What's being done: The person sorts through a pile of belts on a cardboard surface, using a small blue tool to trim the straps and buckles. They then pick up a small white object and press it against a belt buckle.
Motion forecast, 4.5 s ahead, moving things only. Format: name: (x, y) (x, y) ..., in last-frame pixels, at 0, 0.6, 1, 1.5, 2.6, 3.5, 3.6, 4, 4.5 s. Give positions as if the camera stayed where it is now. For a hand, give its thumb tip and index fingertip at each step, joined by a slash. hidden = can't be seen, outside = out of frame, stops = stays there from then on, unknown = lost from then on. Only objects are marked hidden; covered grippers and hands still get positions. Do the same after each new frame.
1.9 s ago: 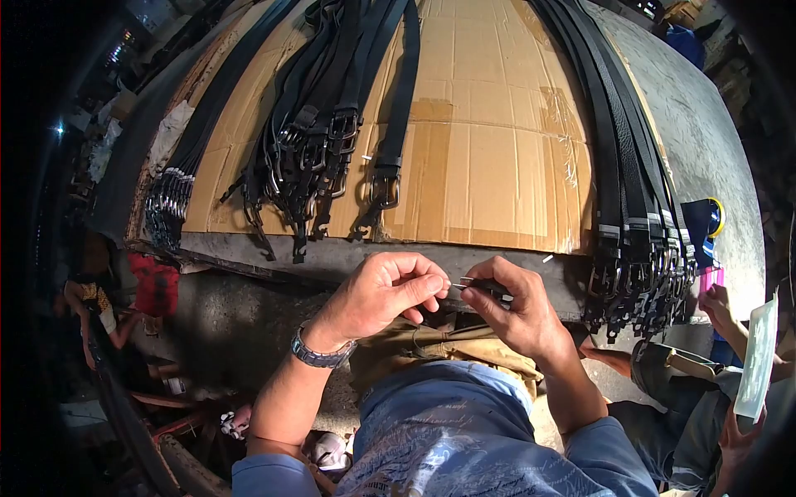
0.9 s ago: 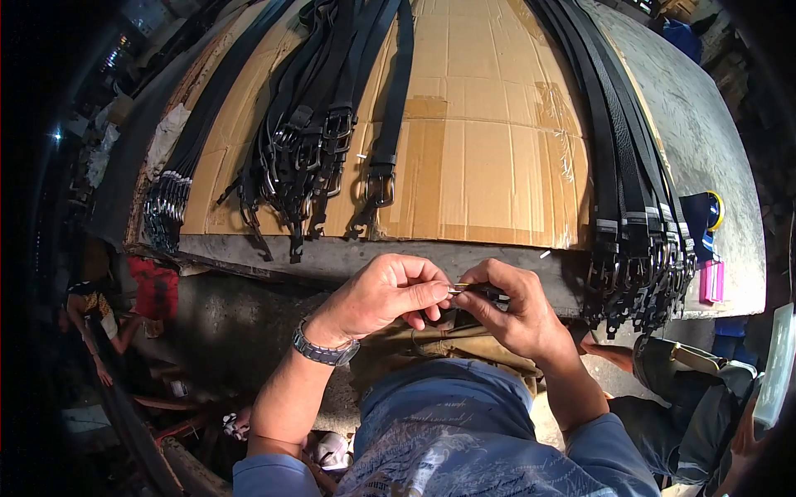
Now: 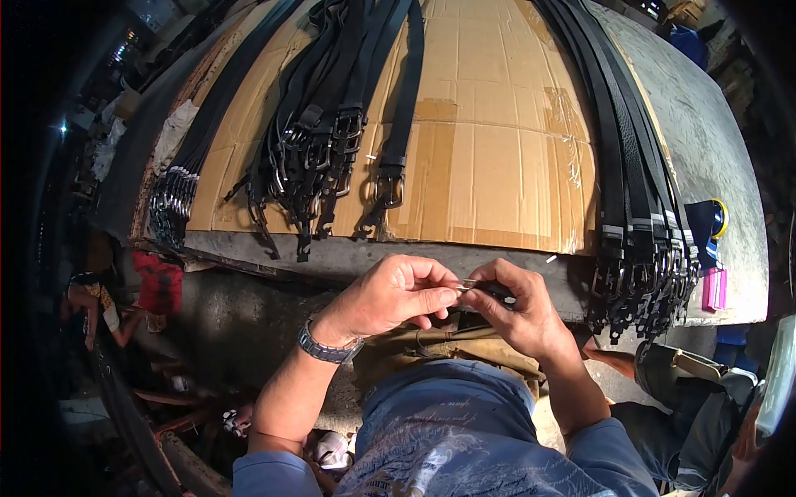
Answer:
small blue thread snips: (488, 290) (482, 281) (507, 233) (512, 189) (514, 188) (519, 180) (522, 170) (511, 161) (510, 161)
left hand: (454, 292)/(458, 293) (431, 260)/(429, 268) (343, 231)/(341, 214) (346, 169)/(326, 162) (357, 144)/(338, 158) (350, 145)/(338, 156) stops
right hand: (466, 296)/(471, 284) (466, 294)/(469, 264) (491, 242)/(494, 219) (504, 194)/(508, 177) (510, 195)/(516, 177) (496, 181)/(502, 172) (495, 169)/(504, 161) (494, 160)/(502, 159) (495, 168)/(502, 164)

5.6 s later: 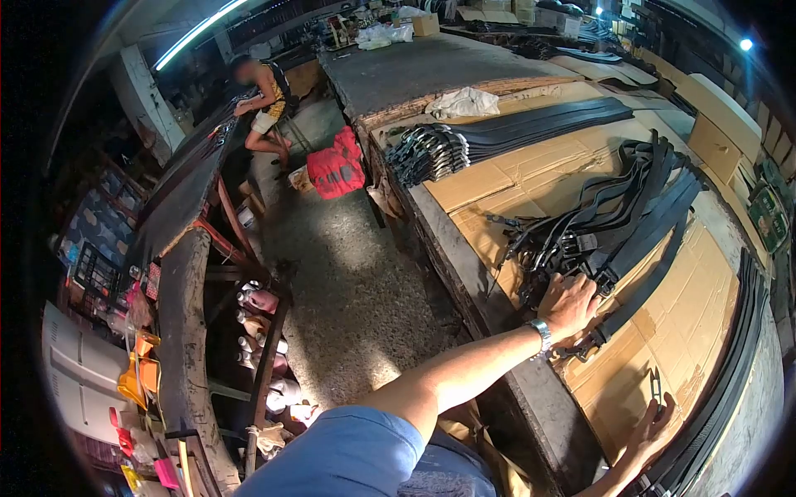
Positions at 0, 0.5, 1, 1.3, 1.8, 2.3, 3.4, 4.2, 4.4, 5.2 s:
small blue thread snips: (658, 398) (661, 407) (660, 403) (672, 383) (671, 396) (664, 390) stops
right hand: (656, 401)/(663, 397) (670, 400)/(674, 395) (649, 396)/(656, 390) (659, 378)/(666, 377) (669, 389)/(665, 389) (660, 386)/(654, 388) (655, 387)/(648, 394) stops

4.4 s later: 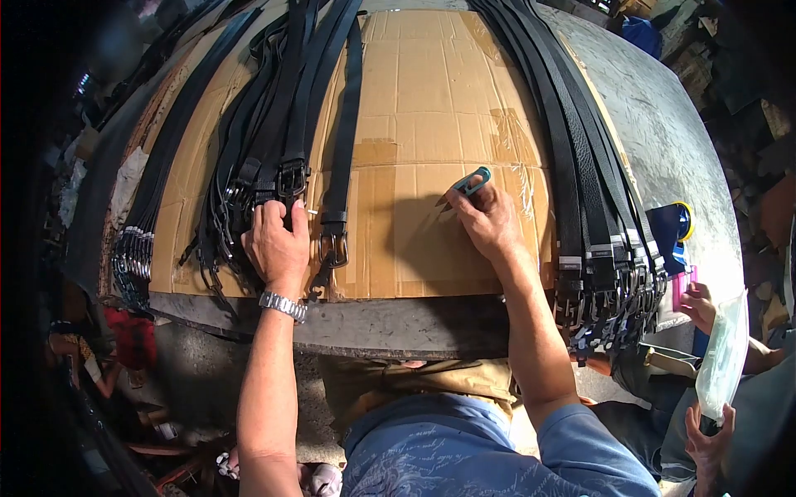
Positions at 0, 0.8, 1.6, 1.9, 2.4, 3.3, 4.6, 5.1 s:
right hand: (450, 193)/(454, 199) (452, 193)/(454, 199) (451, 193)/(454, 200) (449, 198)/(455, 201) (449, 195)/(459, 205) (445, 207)/(456, 210) (445, 214)/(459, 210) (451, 190)/(464, 188)

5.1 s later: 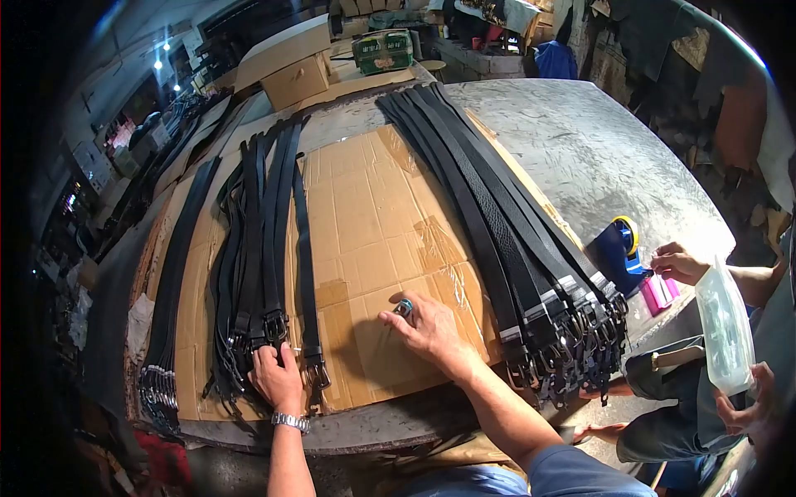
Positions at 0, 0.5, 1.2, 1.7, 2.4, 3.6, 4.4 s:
right hand: (382, 314)/(396, 307) (395, 300)/(393, 310) (391, 299)/(390, 315) (390, 300)/(385, 312) (385, 325)/(389, 319) (387, 327)/(389, 323) (388, 327)/(397, 321)

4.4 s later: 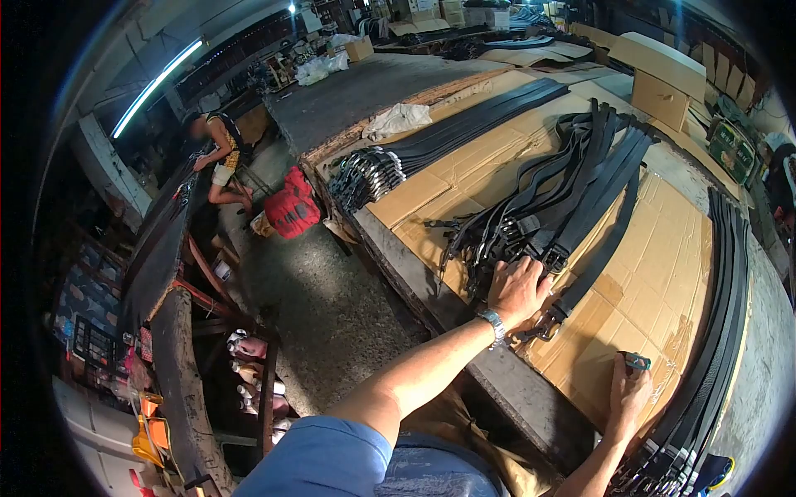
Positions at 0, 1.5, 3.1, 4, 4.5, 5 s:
right hand: (620, 358)/(624, 360) (630, 354)/(630, 357) (641, 349)/(634, 353) (642, 350)/(636, 355) (643, 349)/(653, 348) (648, 356)/(656, 355)

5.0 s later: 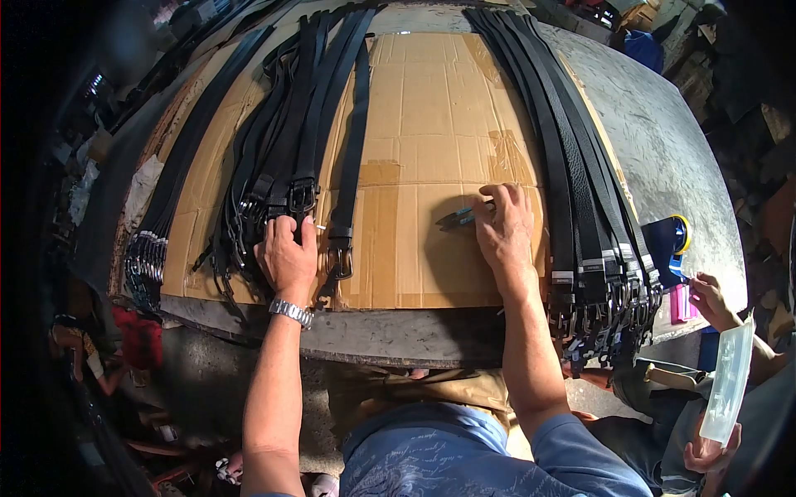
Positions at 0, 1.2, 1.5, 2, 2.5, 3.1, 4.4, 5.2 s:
right hand: (475, 201)/(485, 193) (491, 199)/(498, 202) (482, 199)/(491, 194) (483, 196)/(495, 183) (474, 199)/(490, 185) (475, 202)/(490, 191) (461, 203)/(466, 209) (450, 208)/(456, 207)

